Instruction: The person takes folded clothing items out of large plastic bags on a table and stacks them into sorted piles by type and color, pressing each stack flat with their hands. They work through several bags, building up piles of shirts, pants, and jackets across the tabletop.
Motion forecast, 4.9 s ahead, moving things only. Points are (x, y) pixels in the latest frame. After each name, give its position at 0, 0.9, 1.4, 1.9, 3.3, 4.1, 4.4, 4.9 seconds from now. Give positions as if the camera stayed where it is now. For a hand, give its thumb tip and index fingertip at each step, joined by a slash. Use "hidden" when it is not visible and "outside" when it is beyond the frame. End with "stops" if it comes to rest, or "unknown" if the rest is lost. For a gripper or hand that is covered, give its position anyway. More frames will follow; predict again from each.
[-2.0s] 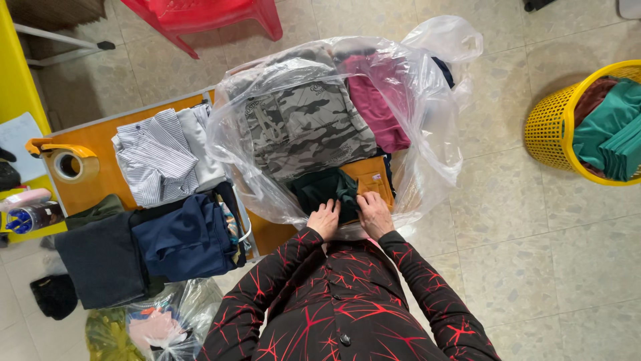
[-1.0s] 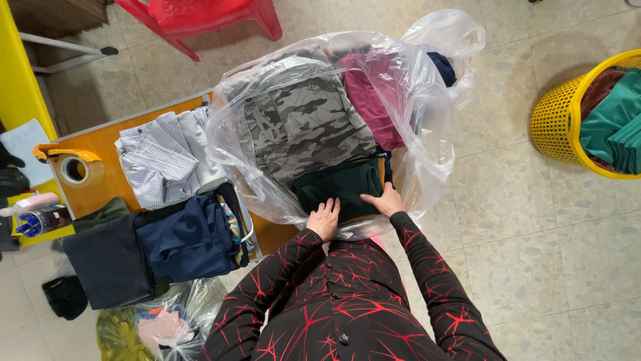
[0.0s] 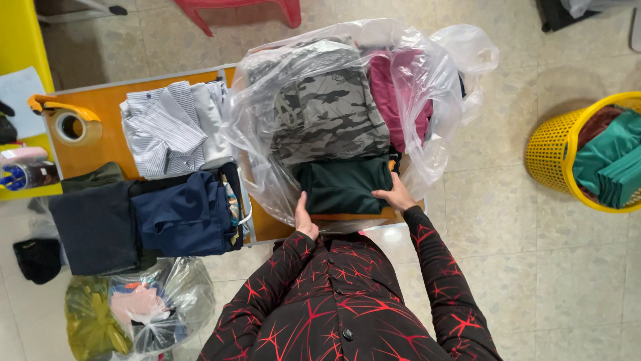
dark green and orange folded clothes: (344, 187) (265, 183) (185, 130) (204, 135) (168, 131) stops
camouflage shorts stack: (325, 112) (325, 112) (325, 112) (325, 112) (325, 112) (325, 112) (307, 109) (299, 114)
left hand: (302, 190)/(311, 191) (263, 194)/(256, 174) (184, 136)/(167, 121) (208, 154)/(205, 137) (325, 178)/(324, 153) (327, 200)/(329, 185) (321, 165)/(316, 150) (304, 141)/(302, 134)
right hand: (370, 190)/(380, 169) (343, 193)/(349, 162) (240, 126)/(247, 102) (263, 162)/(251, 136) (337, 126)/(354, 104) (352, 163)/(367, 149) (343, 143)/(349, 138) (338, 141)/(351, 132)

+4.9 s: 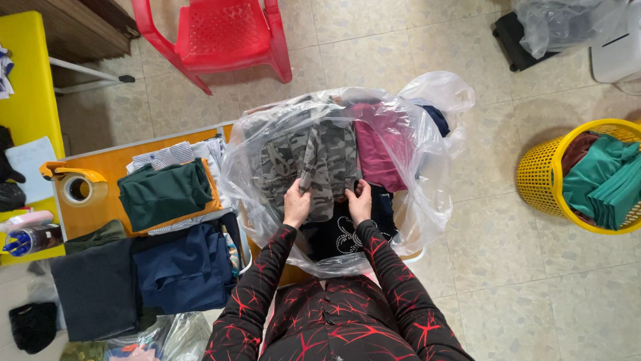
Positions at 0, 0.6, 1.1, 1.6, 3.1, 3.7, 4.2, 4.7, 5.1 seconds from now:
camouflage shorts stack: (306, 165) (296, 162) (297, 167) (295, 167) (314, 170) (320, 177) (319, 236) (112, 283) (95, 297)
left hand: (310, 187)/(307, 179) (309, 186)/(299, 175) (316, 187)/(307, 176) (316, 188)/(306, 176) (266, 194)/(290, 180) (315, 186)/(307, 172) (327, 268)/(319, 232) (176, 295)/(156, 275) (132, 293)/(122, 281)
right hand: (346, 184)/(358, 173) (309, 214)/(307, 196) (337, 183)/(346, 174) (338, 185)/(346, 182) (372, 185)/(369, 180) (400, 131)/(378, 138) (433, 198)/(423, 192) (264, 216)/(259, 206) (200, 254)/(195, 247)

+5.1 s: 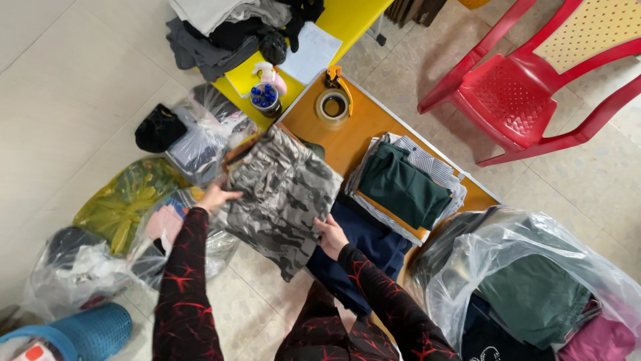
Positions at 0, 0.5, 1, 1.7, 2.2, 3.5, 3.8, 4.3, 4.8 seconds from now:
camouflage shorts stack: (278, 199) (280, 200) (271, 184) stops
gray-green folded shorts: (531, 296) (531, 296) (531, 296) (531, 296) (544, 282) (528, 271) (526, 271) (518, 276) (522, 279)
cream folded pants: hidden hidden hidden hidden hidden (581, 329) (552, 314) hidden hidden
left hand: (248, 192)/(247, 173) (245, 193)/(228, 168) (406, 291)/(425, 275) (436, 277)/(447, 256) (440, 283)/(471, 265) (437, 260)/(460, 248) (439, 257)/(458, 243) (408, 263)/(439, 245) (421, 259)/(430, 241)
right hand: (315, 220)/(314, 208) (320, 261)/(322, 241) (425, 306)/(427, 299) (455, 298)/(456, 290) (466, 289)/(472, 285) (456, 272)/(454, 272) (442, 268)/(455, 257) (435, 273)/(443, 258) (476, 285)/(458, 263)

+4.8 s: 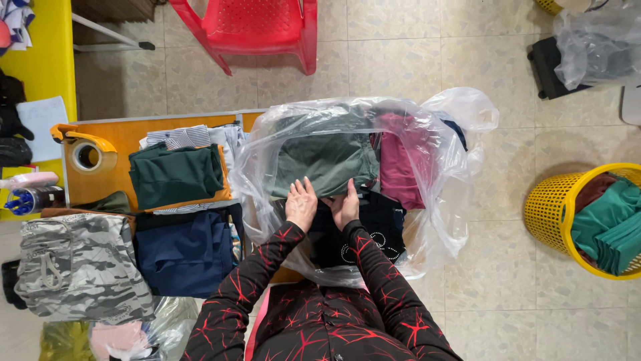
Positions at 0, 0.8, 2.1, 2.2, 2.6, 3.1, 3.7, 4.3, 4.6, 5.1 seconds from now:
gray-green folded shorts: (325, 160) (320, 161) (358, 195) (355, 201) (338, 219) (187, 259) (88, 270) (99, 266) (64, 271) (64, 271)
cream folded pants: hidden hidden (306, 203) (308, 211) (345, 198) stops
left hand: (307, 191)/(302, 172) (313, 202)/(320, 164) (324, 207)/(340, 212) (326, 212)/(341, 217) (348, 206)/(364, 211) (238, 253)/(247, 237) (149, 278)/(145, 277) (153, 274)/(137, 281) (160, 269)/(121, 283) (321, 221)/(324, 208)
right hand: (352, 176)/(332, 171) (334, 169)/(337, 165) (410, 204)/(418, 195) (413, 210)/(418, 203) (398, 227)/(398, 225) (329, 219)/(322, 190) (188, 201)/(184, 197) (215, 203)/(214, 192) (245, 214)/(240, 204) (367, 217)/(371, 209)

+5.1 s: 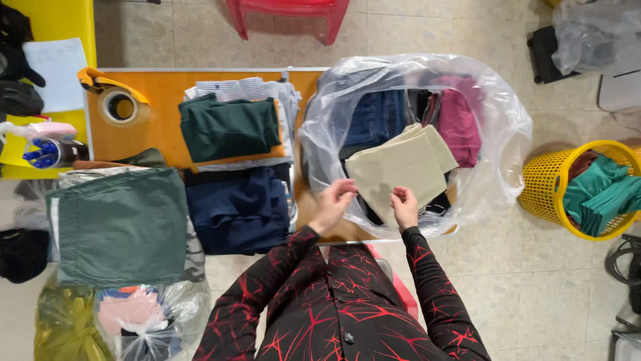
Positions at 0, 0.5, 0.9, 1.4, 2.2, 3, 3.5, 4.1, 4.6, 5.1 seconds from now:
cream folded pants: (401, 172) (386, 175) (379, 176) (385, 178) (399, 186) (260, 212) (236, 218) (235, 215) (228, 215) (228, 215)
left hand: (351, 193)/(354, 180) (344, 189)/(336, 184) (345, 185)/(336, 185) (362, 187)/(362, 184) (343, 152)/(365, 171) (237, 221)/(233, 197) (222, 217)/(214, 214) (269, 219)/(253, 196) (316, 207)/(315, 187) (356, 225)/(358, 210)
right hand: (390, 190)/(392, 183) (395, 183)/(405, 166) (401, 162)/(405, 157) (389, 205)/(393, 203) (407, 198)/(405, 192) (314, 203)/(306, 190) (285, 210)/(286, 205) (282, 220)/(287, 212) (384, 213)/(389, 203) (406, 165)/(410, 152)

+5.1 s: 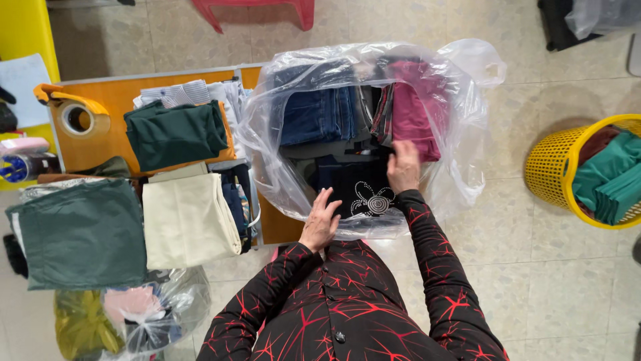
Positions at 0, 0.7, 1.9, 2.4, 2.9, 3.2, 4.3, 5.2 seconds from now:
folded blue jeans stack: (320, 115) (320, 115) (312, 115) (310, 112) (312, 116) (317, 122) (323, 113) (349, 147)
left hand: (338, 217)/(340, 202) (333, 160)/(322, 130) (315, 150)/(320, 118) (301, 147)/(305, 118) (309, 154)/(313, 123) (333, 167)/(331, 131) (319, 154)/(301, 120) (306, 154)/(323, 159)
right hand: (390, 154)/(394, 140) (342, 162)/(341, 154) (338, 158)/(344, 145) (325, 167)/(325, 158) (335, 156)/(340, 141) (337, 163)/(349, 147) (310, 142)/(333, 127) (383, 182)/(388, 166)

